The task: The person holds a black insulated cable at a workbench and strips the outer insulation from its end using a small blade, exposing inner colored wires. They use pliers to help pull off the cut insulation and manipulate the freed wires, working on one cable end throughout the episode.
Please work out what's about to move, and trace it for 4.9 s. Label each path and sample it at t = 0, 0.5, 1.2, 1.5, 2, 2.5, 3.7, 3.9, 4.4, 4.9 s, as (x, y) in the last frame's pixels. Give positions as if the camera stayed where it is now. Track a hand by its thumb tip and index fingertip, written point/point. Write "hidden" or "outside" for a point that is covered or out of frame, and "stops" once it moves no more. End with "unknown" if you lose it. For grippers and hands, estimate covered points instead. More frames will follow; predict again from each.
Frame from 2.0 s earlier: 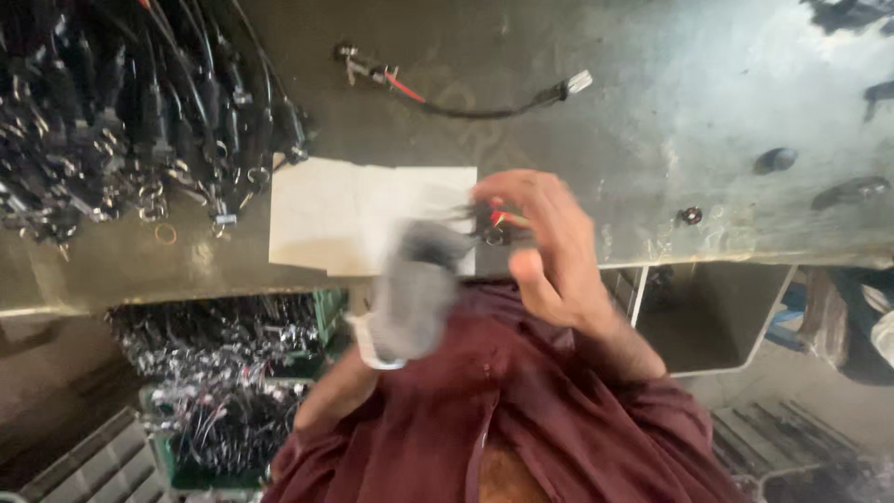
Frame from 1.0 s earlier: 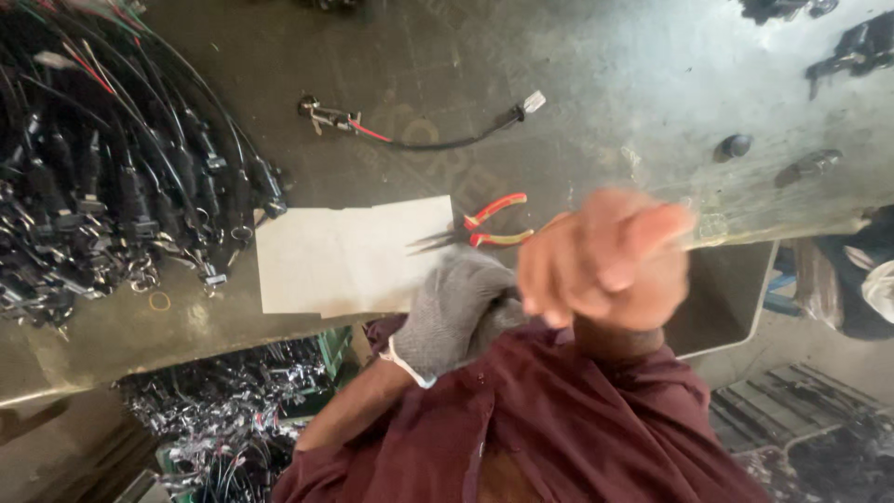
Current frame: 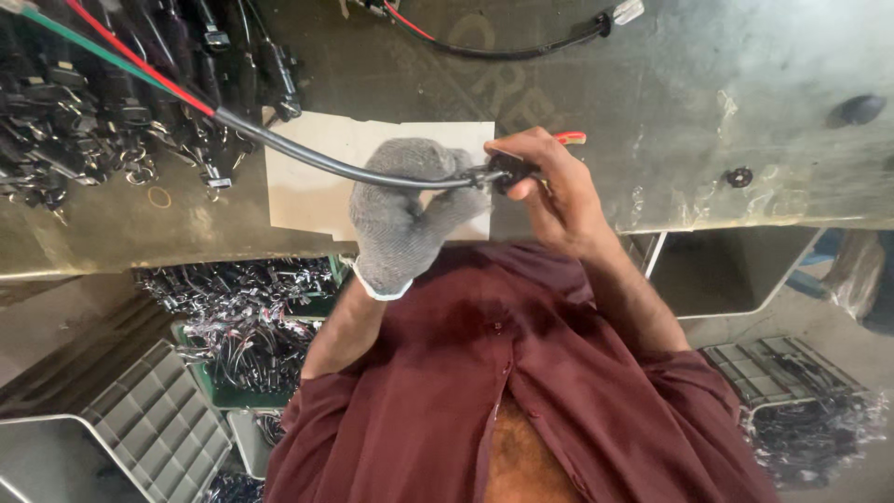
red and yellow needle-nose pliers: (556, 140) (556, 140) (556, 140) (556, 140) (556, 140) (506, 175) (532, 200) (534, 206) (524, 203) (535, 222)
black cable with key switch: (321, 162) (377, 114) (441, 72) (443, 86) (481, 81) (439, 91) (537, 126) (557, 127) (552, 122) (605, 172)
left hand: (481, 200)/(453, 172) (506, 203)/(467, 139) (508, 190)/(483, 124) (503, 207)/(517, 154) (491, 177)/(499, 169) (436, 162)/(445, 137) (505, 232)/(474, 159) (492, 223)/(465, 172) (490, 233)/(478, 160) (508, 273)/(515, 187)
right hand: (507, 187)/(496, 148) (510, 206)/(502, 160) (513, 179)/(498, 172) (506, 186)/(481, 164) (499, 189)/(484, 157) (496, 199)/(524, 142) (501, 200)/(526, 176) (509, 202)/(536, 186) (493, 206)/(521, 188) (488, 218)/(508, 196)

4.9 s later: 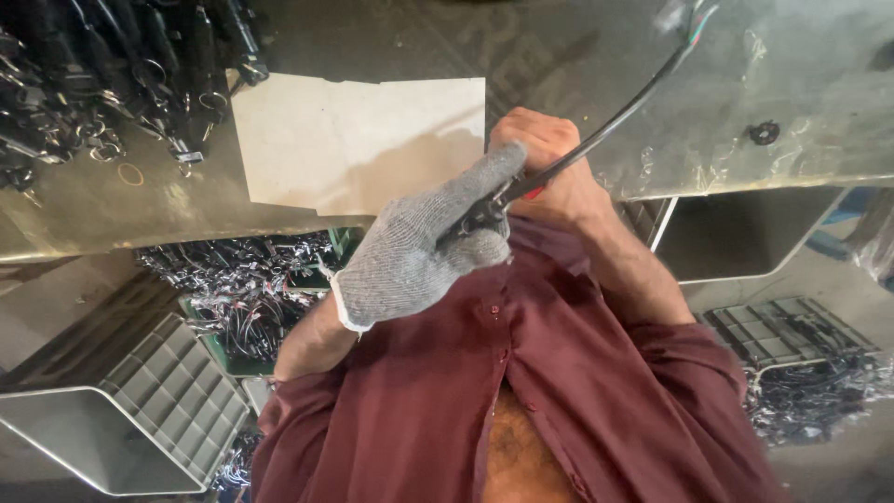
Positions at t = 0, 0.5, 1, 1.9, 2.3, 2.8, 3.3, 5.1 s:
red and yellow needle-nose pliers: (528, 189) (521, 180) (481, 116) (480, 86) stops
black cable with key switch: (608, 129) (564, 160) (374, 131) hidden hidden hidden hidden hidden
black cable with key switch: outside outside outside outside outside outside (484, 129) outside
left hand: (500, 245)/(505, 149) (484, 228)/(497, 141) (366, 155)/(370, 78) (399, 208)/(405, 160) (395, 203)/(402, 157) (363, 128)/(305, 83) (487, 230)/(505, 206) (384, 85)/(409, 76)
right hand: (481, 184)/(502, 159) (475, 162)/(503, 148) (457, 146)/(487, 84) (409, 22)/outside (414, 32)/(422, 7) (442, 53)/(409, 36) (527, 130)/(500, 95) (445, 82)/(430, 14)

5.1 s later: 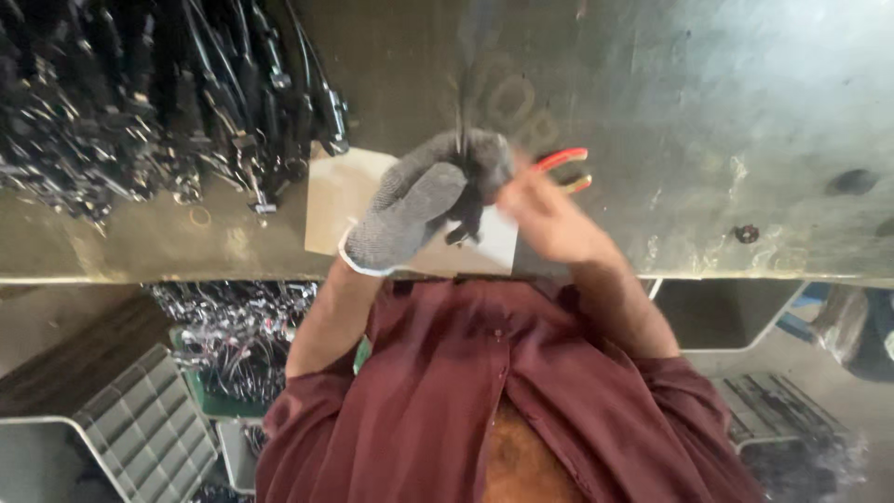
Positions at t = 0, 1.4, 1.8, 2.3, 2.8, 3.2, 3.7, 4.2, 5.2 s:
red and yellow needle-nose pliers: (550, 170) (550, 170) (550, 170) (550, 170) (547, 193) (520, 201) (524, 204) (525, 212) (529, 138)
black cable with key switch: (464, 112) (380, 140) (392, 159) (421, 67) (544, 120) (559, 137) (530, 133) (550, 135) hidden
left hand: (460, 179)/(477, 173) (511, 220)/(527, 171) (507, 221)/(506, 216) (447, 157)/(456, 120) (484, 209)/(493, 168) (487, 225)/(483, 163) (502, 227)/(476, 163) (491, 215)/(476, 158) (276, 118)/(217, 62)
right hand: (502, 179)/(492, 126) (505, 199)/(481, 178) (505, 229)/(468, 182) (486, 224)/(518, 158) (527, 200)/(526, 187) (510, 195)/(527, 175) (510, 207)/(535, 190) (504, 217)/(538, 201) (487, 151)/(531, 58)

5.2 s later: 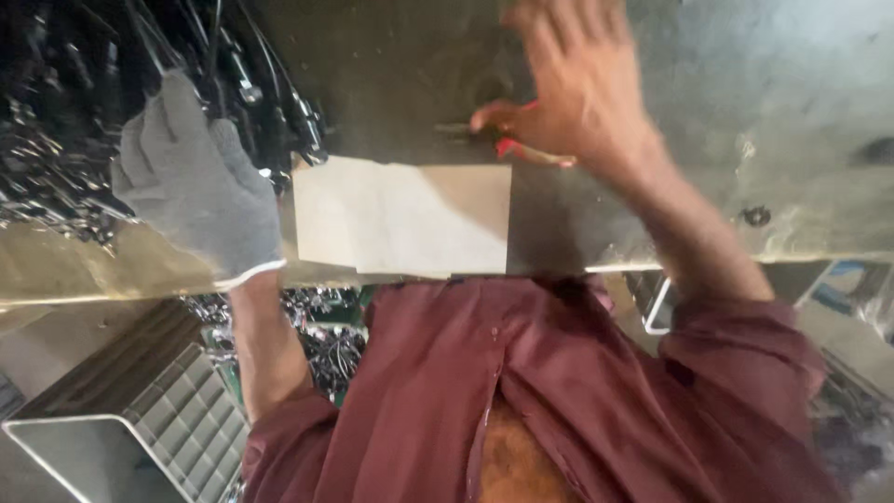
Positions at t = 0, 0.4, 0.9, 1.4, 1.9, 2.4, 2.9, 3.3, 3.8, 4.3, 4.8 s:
black cable with key switch: hidden hidden hidden hidden (533, 128) (384, 291) (451, 211) (606, 313) (459, 113) (340, 213) (328, 185)
large pile of black cables with keys: (126, 112) (58, 106) (20, 138) (112, 174) stops
left hand: (248, 131)/(181, 82) (318, 48)/outside outside (238, 119)/(262, 47) (495, 220)/(497, 165) (472, 199)/(492, 179) (438, 238)/(425, 167) (582, 316)/(594, 307) (451, 179)/(472, 155) (469, 226)/(452, 198) (469, 225)/(463, 191)

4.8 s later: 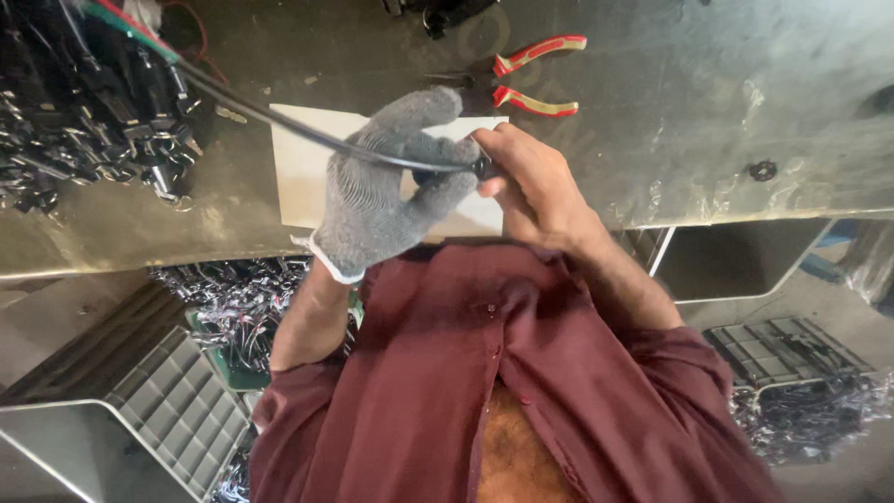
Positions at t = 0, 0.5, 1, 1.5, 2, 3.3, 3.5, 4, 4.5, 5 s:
red and yellow needle-nose pliers: (503, 81) (503, 81) (503, 81) (503, 81) (503, 81) (512, 156) (503, 171) (498, 175) (505, 180) (515, 194)
black cable with key switch: (314, 134) (374, 93) (334, 212) (473, 45) (536, 136) (524, 96) (534, 107) (489, 93) (511, 97) (588, 134)
left hand: (463, 178)/(457, 140) (489, 187)/(493, 112) (483, 219)/(485, 188) (484, 132)/(485, 74) (458, 204)/(466, 153) (448, 190)/(439, 140) (454, 193)/(446, 150) (476, 211)/(437, 138) (461, 191)/(444, 137) (477, 247)/(492, 173)
right hand: (486, 178)/(479, 137) (484, 174)/(466, 167) (484, 205)/(448, 193) (487, 138)/(503, 104) (510, 162)/(493, 153) (498, 159)/(501, 127) (486, 162)/(501, 138) (484, 181)/(498, 155) (481, 186)/(513, 166) (489, 196)/(498, 167)

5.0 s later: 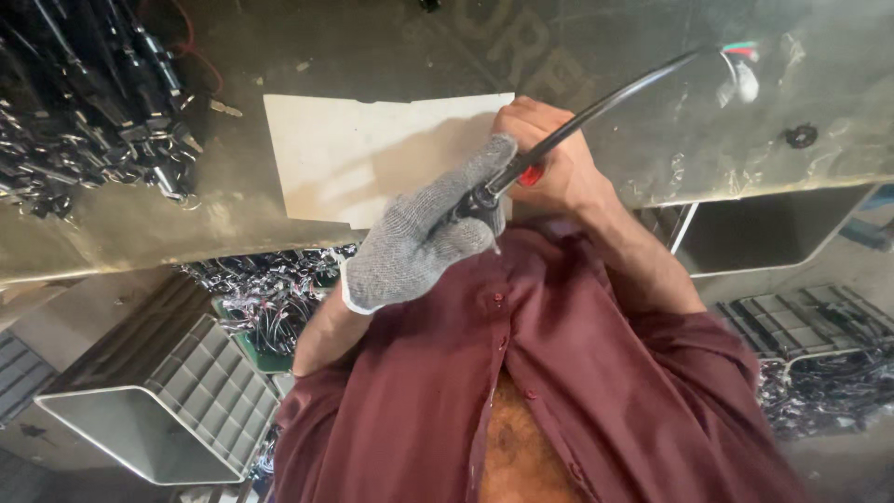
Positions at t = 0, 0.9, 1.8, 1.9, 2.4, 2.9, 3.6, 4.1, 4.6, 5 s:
red and yellow needle-nose pliers: (525, 173) (512, 67) stops
black cable with key switch: hidden hidden (424, 170) (429, 171) (576, 243) (467, 38) (306, 165) (362, 47) (363, 50) (326, 148)
left hand: (484, 233)/(497, 153) (378, 94)/(298, 32) (381, 86)/(434, 71) (295, 108)/(365, 92) (559, 253)/(572, 235) (433, 142)/(471, 127) (483, 167)/(458, 141) (471, 164)/(458, 104) (504, 172)/(507, 103) (488, 193)/(490, 173)
right hand: (499, 176)/(507, 145) outside (472, 204)/(476, 190) (451, 186)/(469, 177) (816, 209)/(654, 256) (582, 75)/(549, 34) (490, 161)/(485, 117) (490, 150)/(478, 103) (495, 146)/(473, 133) (496, 188)/(466, 180)

